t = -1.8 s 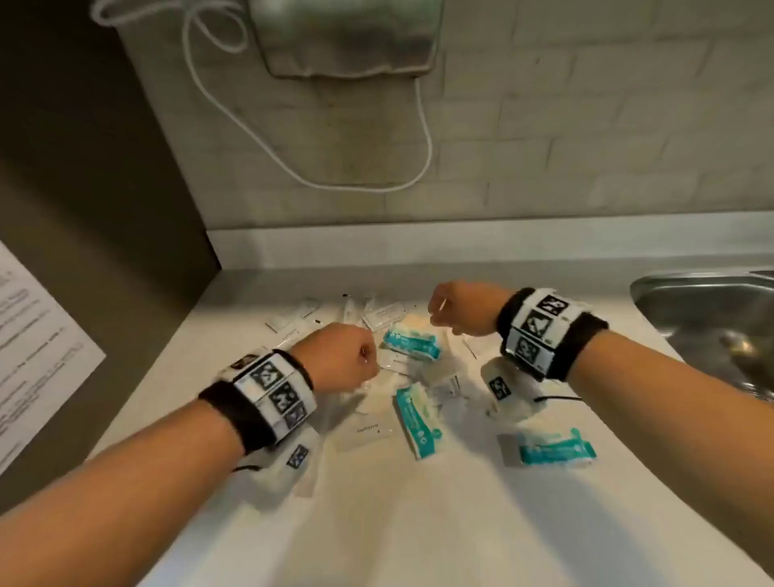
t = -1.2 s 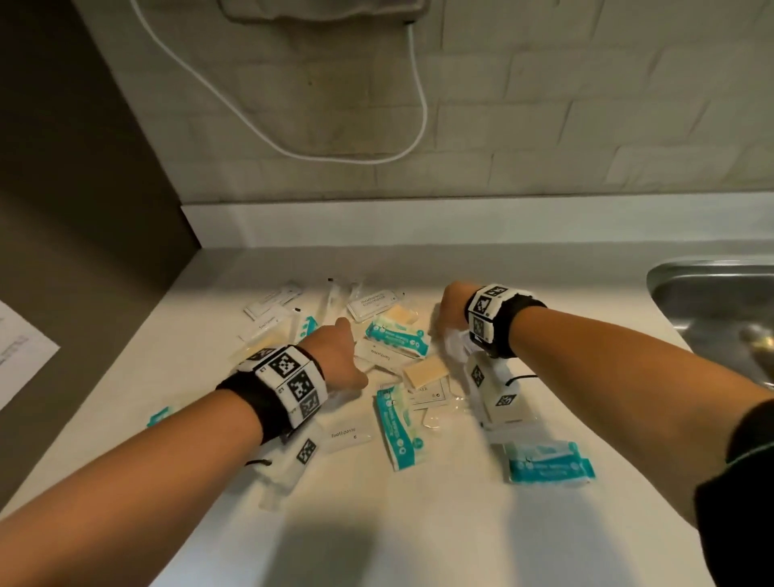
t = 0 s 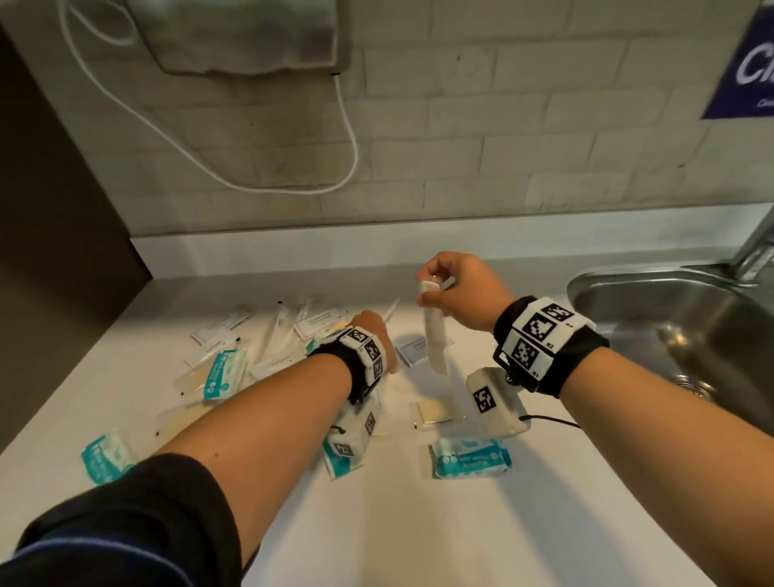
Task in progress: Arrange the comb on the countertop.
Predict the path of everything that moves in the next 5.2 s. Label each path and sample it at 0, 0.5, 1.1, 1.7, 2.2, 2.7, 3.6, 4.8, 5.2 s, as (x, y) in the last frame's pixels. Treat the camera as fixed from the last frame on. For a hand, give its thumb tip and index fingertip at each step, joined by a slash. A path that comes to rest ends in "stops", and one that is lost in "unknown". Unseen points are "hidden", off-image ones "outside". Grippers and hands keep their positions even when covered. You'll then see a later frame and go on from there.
wrapped white comb: (434, 327) (424, 324) (460, 326) (491, 355) (515, 330) (509, 329) (487, 349) (456, 363) (479, 349)
bunch of wrapped white combs: hidden hidden (397, 321) (481, 338) (510, 333) (505, 331) (483, 352) (458, 370) (458, 365)
wrapped white comb: hidden hidden (387, 242) (472, 278) (466, 297) (476, 361) (476, 361) hidden (427, 364)
teal mini wipes pack: (469, 459) (469, 459) (469, 459) (469, 459) (469, 459) (469, 459) (403, 415) hidden hidden
left hand: (396, 368)/(377, 348) (395, 352)/(383, 348) (408, 283)/(389, 277) (492, 311)/(477, 314) (459, 307)/(457, 327) (478, 361)/(463, 363) (431, 420)/(418, 372) (423, 369)/(413, 347) (440, 409)/(421, 374)
right hand: (417, 297)/(418, 280) (406, 295)/(407, 277) (436, 289)/(440, 273) (491, 332)/(493, 303) (505, 326)/(516, 319) (500, 325)/(506, 317) (482, 349)/(489, 339) (446, 365)/(458, 340) (464, 397)/(454, 378)

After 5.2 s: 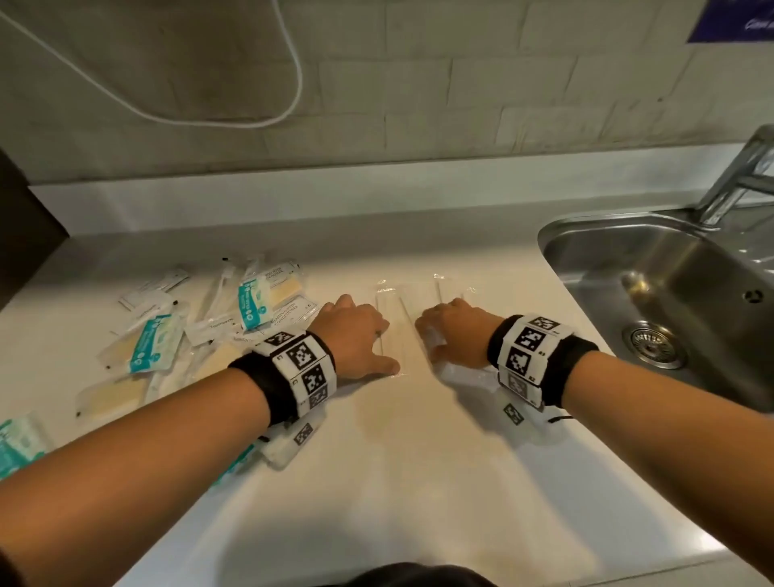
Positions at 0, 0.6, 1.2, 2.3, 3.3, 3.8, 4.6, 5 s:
bunch of wrapped white combs: (423, 321) (419, 308) (406, 317) (417, 303) (417, 313) (410, 316) (410, 316) (417, 307)
wrapped white comb: (389, 321) (387, 316) (389, 300) (388, 296) (388, 300) (387, 302) (389, 311) (389, 300)
left hand: (404, 367)/(384, 332) (397, 352)/(374, 330) (423, 329)/(413, 299) (450, 345)/(438, 311) (430, 347)/(416, 316) (409, 329)/(400, 304) (408, 339)/(391, 322) (451, 351)/(443, 325)
right hand: (429, 354)/(420, 335) (405, 338)/(414, 328) (442, 314)/(438, 299) (459, 335)/(448, 310) (435, 344)/(431, 321) (428, 333)/(420, 312) (419, 333)/(416, 317) (465, 346)/(452, 325)

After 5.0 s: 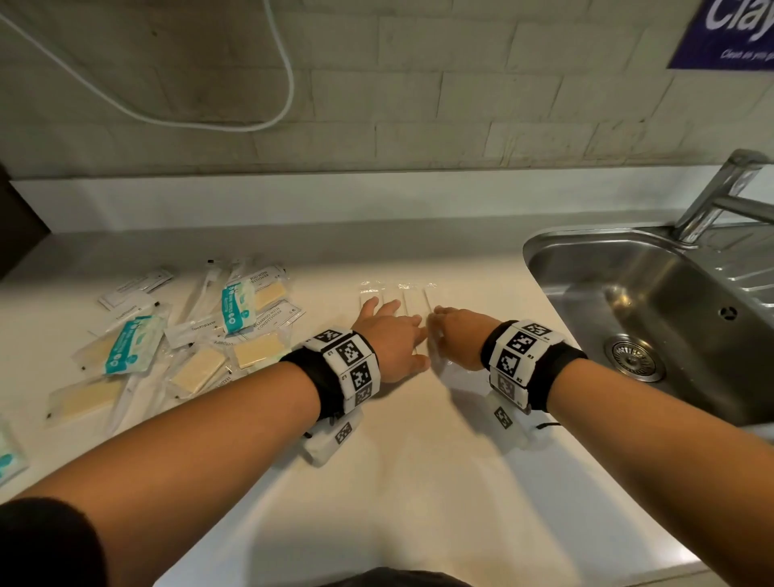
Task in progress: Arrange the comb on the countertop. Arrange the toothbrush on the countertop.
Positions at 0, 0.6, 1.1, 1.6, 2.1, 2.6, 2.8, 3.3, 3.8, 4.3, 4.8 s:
wrapped white comb: (426, 312) (426, 312) (423, 323) (411, 347) stops
bunch of wrapped white combs: (402, 315) (401, 312) (387, 333) stops
wrapped white comb: (374, 307) (373, 307) (373, 346) stops
wrapped white toothbrush: (201, 292) (201, 292) (201, 292) (201, 292) (158, 276) (101, 254) (89, 267) (141, 376) (53, 330) (22, 321) outside
wrapped white toothbrush: hidden hidden hidden hidden hidden hidden (177, 255) (172, 281) (150, 300) (84, 295) (171, 254)
wrapped white toothbrush: hidden hidden hidden (160, 440) (160, 440) (160, 440) (160, 440) (134, 470) (30, 395) (19, 372) hidden
left hand: (433, 359)/(427, 333) (430, 364)/(428, 333) (381, 302)/(377, 273) (198, 290)/(173, 304) (176, 283)/(159, 293) (121, 256)/(105, 258) (115, 293)/(85, 291) (154, 423)/(129, 386) (23, 347)/(41, 356) (9, 327)/(37, 328) (18, 289)/(0, 286)
right hand: (448, 355)/(436, 334) (435, 346)/(432, 337) (427, 336)/(416, 311) (217, 277)/(258, 272) (215, 271)/(231, 259) (198, 267)/(230, 242) (171, 236)/(194, 205) (173, 264)/(191, 263) (157, 265)/(146, 272) (61, 270)/(84, 280) (145, 224)/(185, 205)

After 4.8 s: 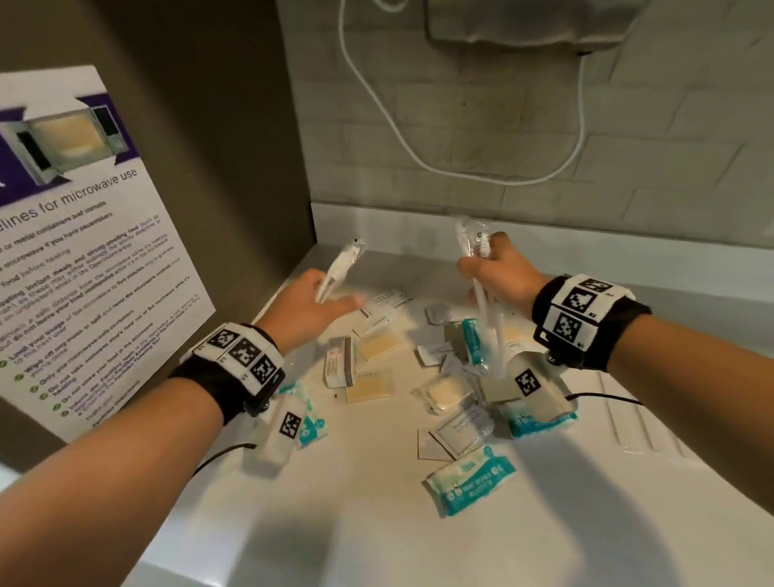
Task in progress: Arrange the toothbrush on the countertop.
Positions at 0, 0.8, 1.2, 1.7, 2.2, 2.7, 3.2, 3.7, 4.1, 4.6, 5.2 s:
wrapped white toothbrush: (340, 271) (441, 339) (447, 317) (524, 309) (475, 242) (431, 289) (498, 274) (556, 305) (558, 314) (570, 345) (571, 351)
wrapped white toothbrush: (481, 290) (593, 328) (562, 321) (602, 337) (586, 377) (493, 354) (547, 358) (550, 370) stops
wrapped white toothbrush: hidden hidden hidden hidden (453, 321) (419, 352) (496, 354) (526, 372) (533, 327) (502, 360) (517, 370)
teal mini wipes pack: (541, 419) (541, 419) (541, 419) (541, 419) (541, 419) (467, 428) (473, 425) stops
teal mini wipes pack: (474, 343) (436, 329) (428, 325) (416, 319) stops
wrapped beige soap bar: (502, 387) (502, 387) (502, 387) (502, 387) (502, 387) (446, 380) stops
left hand: (363, 295)/(340, 287) (425, 365)/(422, 355) (434, 343)/(425, 337) (511, 329)/(491, 334) (477, 264)/(465, 273) (433, 317)/(428, 321) (502, 306)/(487, 305) (567, 328)/(543, 330) (543, 309)/(553, 318) (517, 338)/(489, 314) (473, 351)/(454, 333)
right hand: (456, 260)/(476, 246) (552, 319)/(554, 308) (528, 320)/(530, 306) (553, 336)/(565, 332) (537, 396)/(541, 390) (459, 383)/(463, 353) (523, 344)/(547, 333) (572, 342)/(585, 316) (535, 333)/(548, 312) (558, 370)/(571, 339) (502, 351)/(499, 339)

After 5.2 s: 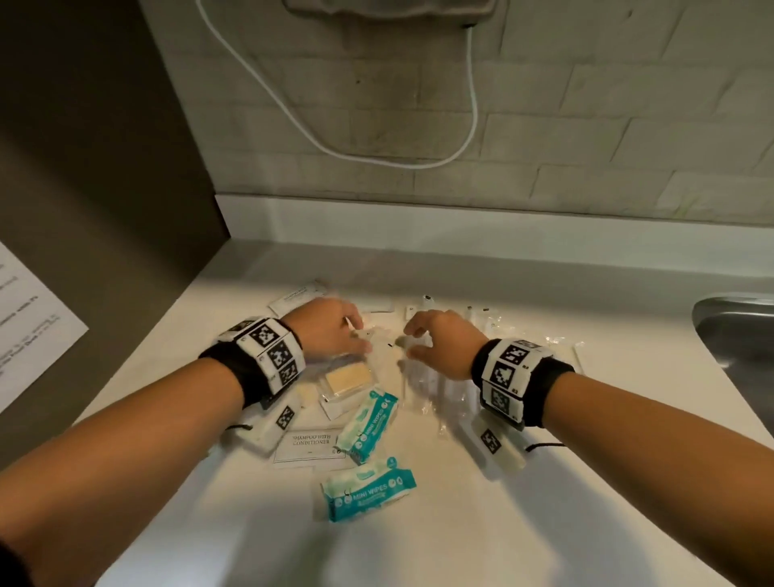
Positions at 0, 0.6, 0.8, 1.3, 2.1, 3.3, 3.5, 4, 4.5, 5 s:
wrapped white comb: hidden hidden hidden hidden hidden (355, 324) (325, 298) (288, 295) (323, 309) (272, 311)
wrapped white comb: hidden hidden hidden (351, 386) (365, 357) (379, 314) (384, 326) (335, 346) hidden hidden
teal mini wipes pack: (368, 425) (368, 425) (368, 425) (368, 425) (368, 425) (368, 425) (368, 425) (368, 425) (340, 434) (279, 380)
teal mini wipes pack: (368, 490) (368, 490) (368, 490) (368, 490) (368, 490) (368, 490) (368, 490) (368, 490) (344, 476) (282, 408)
wrapped beige soap bar: (347, 378) (310, 363) (307, 333) (329, 318) (329, 336) hidden hidden hidden hidden hidden
left hand: (375, 348)/(361, 329) (315, 383)/(308, 355) (316, 353)/(307, 327) (339, 335)/(333, 308) (331, 338)/(320, 346) (344, 356)/(349, 318) (320, 322)/(319, 295) (292, 316)/(284, 293) (326, 334)/(320, 306) (275, 336)/(266, 307)
right hand: (404, 345)/(405, 332) (375, 356)/(369, 333) (376, 347)/(376, 340) (386, 350)/(385, 349) (415, 331)/(415, 330) (408, 300)/(404, 298) (404, 309)/(402, 309) (330, 359)/(327, 346) (366, 487)/(330, 409) (301, 413)/(276, 356)

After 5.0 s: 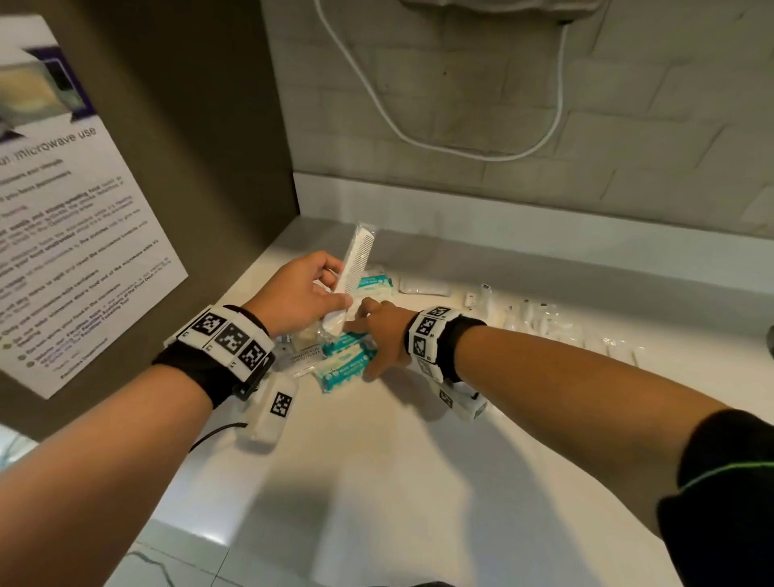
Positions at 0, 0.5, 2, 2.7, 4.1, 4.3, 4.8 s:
wrapped white comb: (351, 276) (385, 284) (701, 406) (696, 406) (673, 382) stops
left hand: (351, 298)/(346, 272) (386, 305)/(380, 268) (697, 429)/(689, 388) (697, 439)/(669, 387) (629, 421)/(618, 385) (630, 426)/(619, 388) (632, 417)/(615, 386)
right hand: (362, 374)/(342, 321) (380, 338)/(371, 311) (703, 409)/(695, 369) (714, 440)/(701, 401) (643, 421)/(633, 392) (638, 424)/(630, 395) (646, 421)/(631, 393)

